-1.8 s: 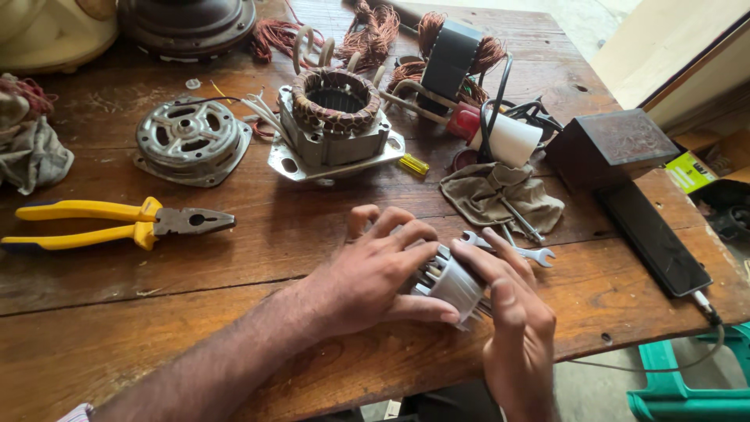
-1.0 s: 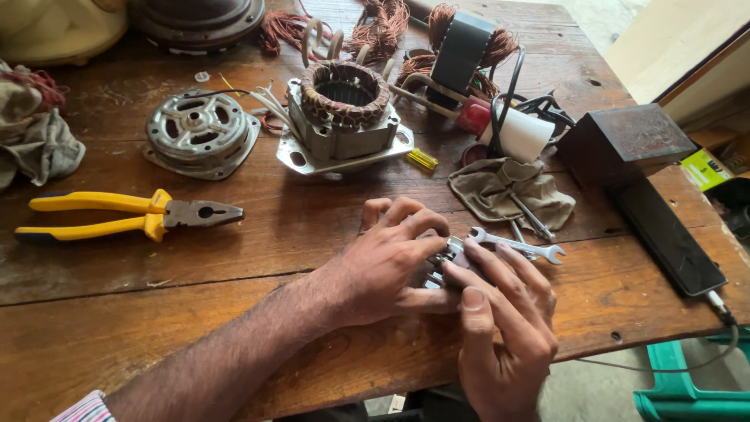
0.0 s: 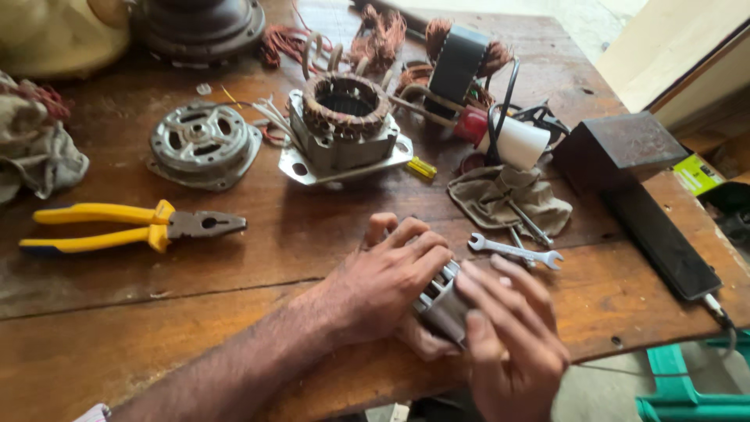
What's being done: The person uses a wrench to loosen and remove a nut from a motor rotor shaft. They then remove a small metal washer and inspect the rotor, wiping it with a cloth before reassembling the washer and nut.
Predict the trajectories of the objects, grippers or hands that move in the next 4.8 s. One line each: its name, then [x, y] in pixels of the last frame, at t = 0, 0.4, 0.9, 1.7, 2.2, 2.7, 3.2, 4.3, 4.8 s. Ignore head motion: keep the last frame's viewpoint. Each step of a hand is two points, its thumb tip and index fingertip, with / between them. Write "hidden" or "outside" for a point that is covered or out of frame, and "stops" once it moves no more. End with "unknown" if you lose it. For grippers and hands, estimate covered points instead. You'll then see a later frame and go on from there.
silver motor rotor with shaft: [448, 305] [447, 307] [443, 310] [449, 318] [446, 331] [445, 332] [446, 324] [406, 248] [414, 250]
left hand: [448, 353]/[447, 258] [447, 357]/[443, 260] [446, 354]/[447, 261] [444, 372]/[448, 267] [445, 373]/[453, 277] [443, 368]/[450, 274] [443, 371]/[450, 276] [409, 293]/[419, 208] [400, 281]/[415, 212]
right hand: [476, 307]/[468, 272] [472, 306]/[464, 268] [464, 312]/[460, 275] [474, 307]/[471, 286] [464, 317]/[464, 292] [470, 309]/[469, 300] [467, 307]/[469, 289] [403, 272]/[417, 227] [409, 283]/[420, 229]

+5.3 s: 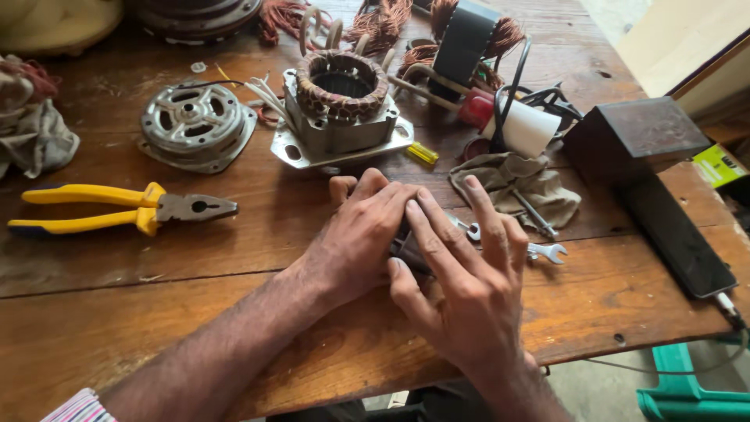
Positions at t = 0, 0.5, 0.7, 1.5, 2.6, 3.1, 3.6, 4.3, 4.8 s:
silver motor rotor with shaft: [408, 241] [413, 237] [408, 236] [417, 234] [418, 229] [415, 230] [407, 240] [401, 236] [399, 234]
left hand: [403, 255]/[423, 190] [411, 271]/[417, 196] [409, 267]/[417, 190] [416, 281]/[424, 194] [420, 275]/[426, 187] [409, 277]/[419, 193] [405, 284]/[415, 194] [395, 283]/[405, 190] [397, 284]/[405, 192]
right hand: [408, 267]/[421, 215] [425, 262]/[426, 220] [420, 257]/[427, 208] [494, 250]/[501, 211] outside [401, 218]/[413, 183] [406, 235]/[414, 204] [428, 231]/[416, 205] [425, 239]/[411, 216]

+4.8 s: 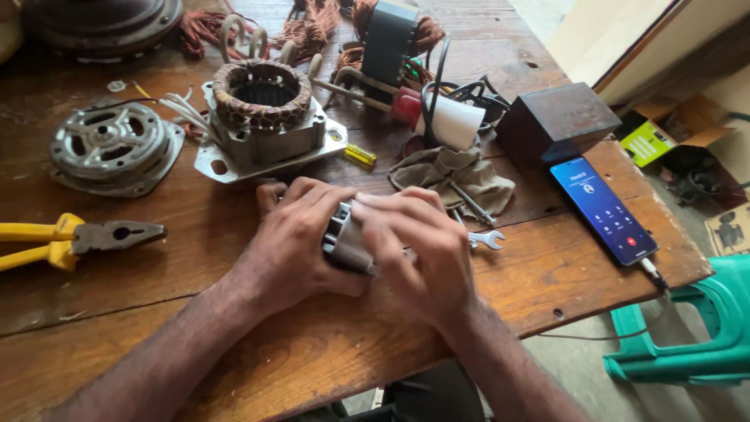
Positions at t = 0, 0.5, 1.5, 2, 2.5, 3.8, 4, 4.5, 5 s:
left hand: [355, 288]/[354, 195] [355, 285]/[357, 194] [351, 282]/[358, 197] [355, 292]/[360, 197] [354, 291]/[362, 197] [360, 294]/[366, 203] stops
right hand: [372, 240]/[358, 219] [366, 238]/[353, 219] [356, 260]/[348, 241] [351, 255]/[341, 226] [366, 252]/[353, 235] [382, 246]/[371, 226] [374, 250]/[363, 222] [372, 245]/[364, 232] [356, 253]/[349, 234]

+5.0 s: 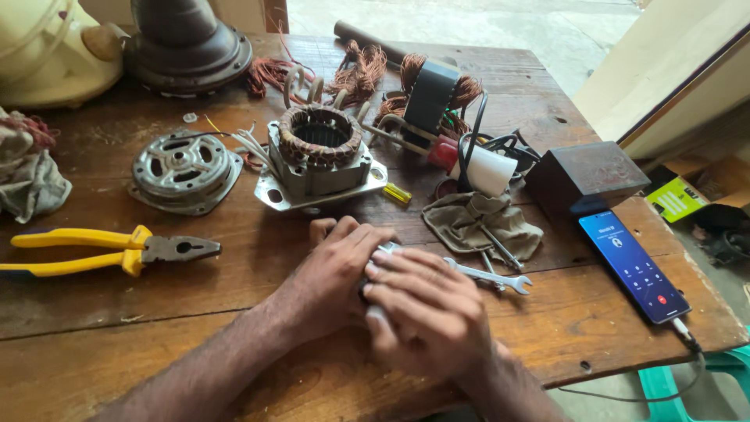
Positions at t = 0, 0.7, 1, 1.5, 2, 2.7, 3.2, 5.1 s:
silver motor rotor with shaft: [377, 267] [382, 273] [397, 278] [392, 275] [393, 279] [395, 273] [390, 276] [406, 267]
left hand: [382, 321]/[396, 237] [391, 320]/[398, 233] [394, 327]/[401, 235] [392, 321]/[399, 235] [396, 325]/[403, 234] [398, 318]/[402, 236] [395, 316]/[404, 230] [403, 314]/[405, 225]
right hand: [386, 282]/[381, 264] [405, 272]/[397, 255] [421, 271]/[401, 251] [401, 287]/[395, 255] [413, 281]/[406, 252] [418, 279]/[403, 251] [407, 273]/[398, 250] [601, 314]/[618, 304]

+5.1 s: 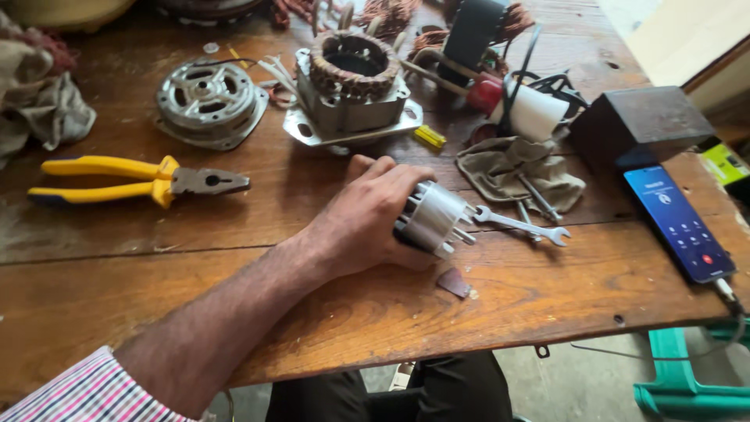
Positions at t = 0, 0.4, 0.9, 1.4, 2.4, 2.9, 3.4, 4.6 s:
silver motor rotor with shaft: [431, 219] [418, 218] [416, 213] [418, 217] [463, 226] [452, 222] [449, 208] [425, 204]
left hand: [426, 266]/[432, 176] [414, 261]/[418, 176] [427, 261]/[421, 153] [418, 184]/[382, 157] [436, 186]/[448, 152] [410, 167]/[425, 158] [399, 163]/[409, 153] [398, 163]/[374, 140]
right hand: [641, 271]/[661, 262] [459, 265]/[472, 261] [444, 288]/[454, 269] [455, 272]/[465, 251] [474, 259]/[484, 232] [476, 259]/[489, 231] [470, 256]/[491, 222] [455, 286]/[461, 271]

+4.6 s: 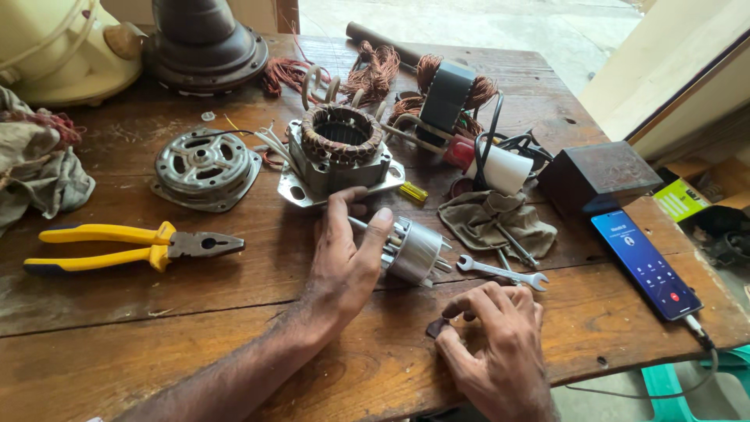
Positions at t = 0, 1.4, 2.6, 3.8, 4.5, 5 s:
silver motor rotor with shaft: [412, 251] [413, 256] [413, 262] [403, 298] [412, 329] [417, 331]
small dark piece of sandpaper: [437, 328] [436, 334] [441, 329] [479, 289] [487, 293] hidden
left hand: [385, 214]/[361, 191] [400, 234]/[386, 243] [396, 226]/[380, 229] [408, 253]/[405, 240] [436, 277]/[442, 265] [437, 262]/[443, 305]
right hand: [446, 331]/[451, 314] [459, 320]/[457, 306] [453, 342]/[454, 321] [476, 308]/[506, 264] [489, 308]/[505, 279] [426, 367]/[439, 332]

